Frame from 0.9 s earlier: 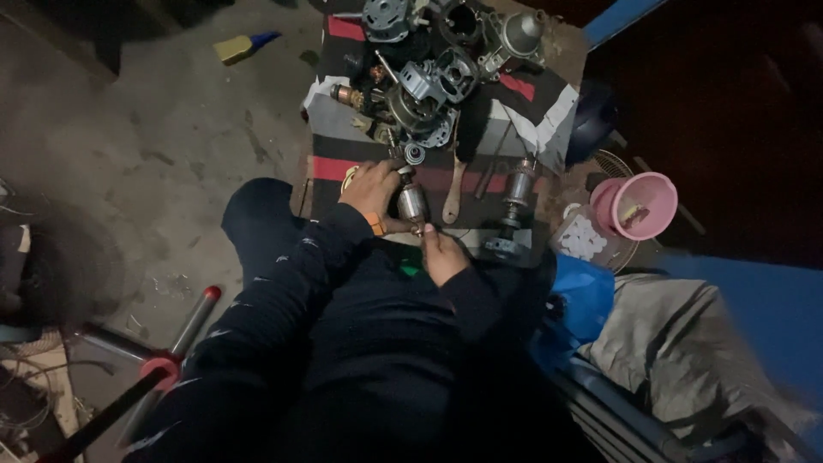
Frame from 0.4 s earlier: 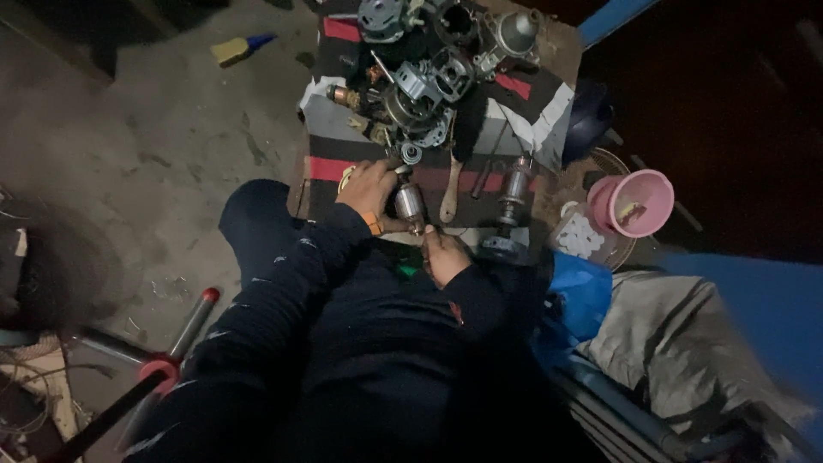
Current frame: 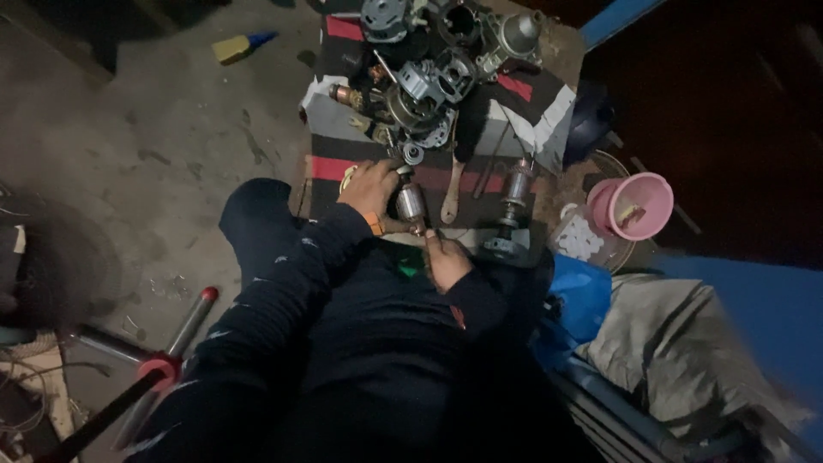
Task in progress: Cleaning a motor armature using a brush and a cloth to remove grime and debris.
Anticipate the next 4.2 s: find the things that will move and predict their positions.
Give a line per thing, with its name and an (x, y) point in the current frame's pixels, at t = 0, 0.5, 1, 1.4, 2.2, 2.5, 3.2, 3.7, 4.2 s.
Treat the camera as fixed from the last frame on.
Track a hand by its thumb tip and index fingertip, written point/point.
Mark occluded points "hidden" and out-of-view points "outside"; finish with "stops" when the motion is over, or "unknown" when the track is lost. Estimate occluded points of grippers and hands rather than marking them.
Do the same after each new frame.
right hand: (434, 230)/(426, 264) (433, 229)/(426, 260) (432, 231)/(425, 264) (429, 231)/(422, 258) (433, 230)/(421, 261) (425, 222)/(418, 243) (428, 224)/(418, 247) (430, 224)/(422, 259) (428, 217)/(419, 250)

